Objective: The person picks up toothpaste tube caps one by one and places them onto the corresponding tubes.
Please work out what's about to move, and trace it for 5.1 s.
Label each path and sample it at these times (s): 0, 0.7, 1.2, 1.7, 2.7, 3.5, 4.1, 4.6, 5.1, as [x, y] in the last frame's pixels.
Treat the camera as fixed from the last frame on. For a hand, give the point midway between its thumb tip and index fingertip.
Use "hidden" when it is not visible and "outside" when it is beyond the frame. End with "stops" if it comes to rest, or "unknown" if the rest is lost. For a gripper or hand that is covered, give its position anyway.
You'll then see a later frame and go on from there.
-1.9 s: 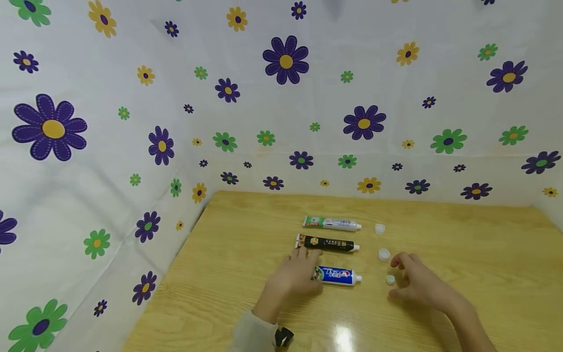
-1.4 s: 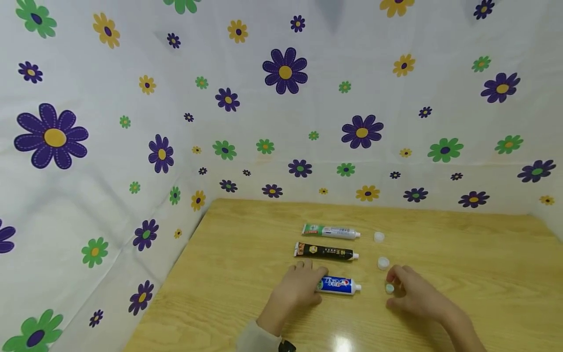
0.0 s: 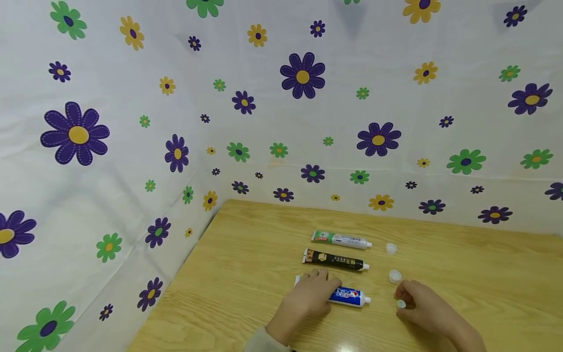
blue toothpaste tube: [334, 293] [333, 296] [334, 295] [334, 293] [335, 282] [333, 270] [338, 262] [338, 264] [340, 266]
small white toothpaste cap: [401, 304] [401, 304] [401, 304] [401, 303] [400, 294] [396, 270] [400, 257] [394, 256] [394, 256]
left hand: [323, 289] [325, 290] [326, 290] [328, 289] [331, 277] [330, 265] [336, 258] [337, 260] [339, 263]
right hand: [378, 296] [378, 297] [379, 298] [381, 298] [378, 289] [376, 267] [376, 256] stops

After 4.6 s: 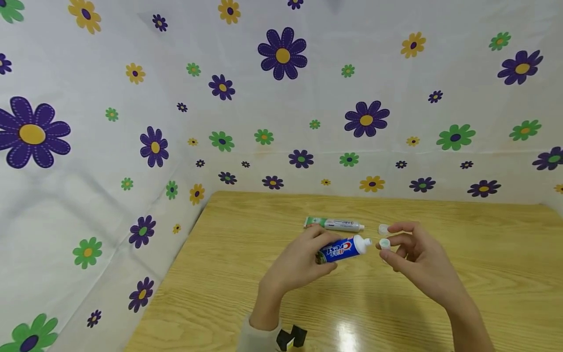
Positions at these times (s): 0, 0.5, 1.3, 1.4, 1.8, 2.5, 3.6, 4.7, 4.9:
small white toothpaste cap: [384, 243] [384, 245] [381, 249] [381, 250] [380, 251] [378, 253] stops
right hand: [368, 239] [368, 243] [364, 246] [363, 246] stops

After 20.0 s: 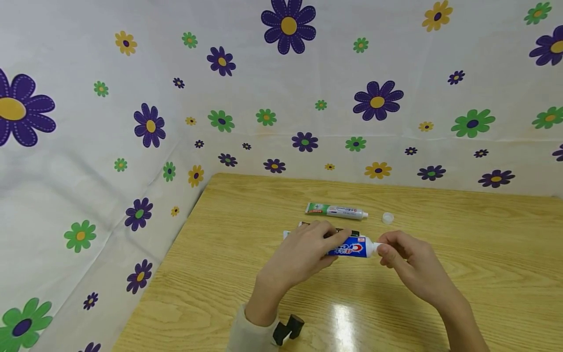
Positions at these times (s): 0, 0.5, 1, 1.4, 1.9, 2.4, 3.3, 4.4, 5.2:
left hand: [332, 241] [334, 242] [334, 243] [332, 242] [330, 241] [331, 241] [331, 242] [332, 235] [331, 230]

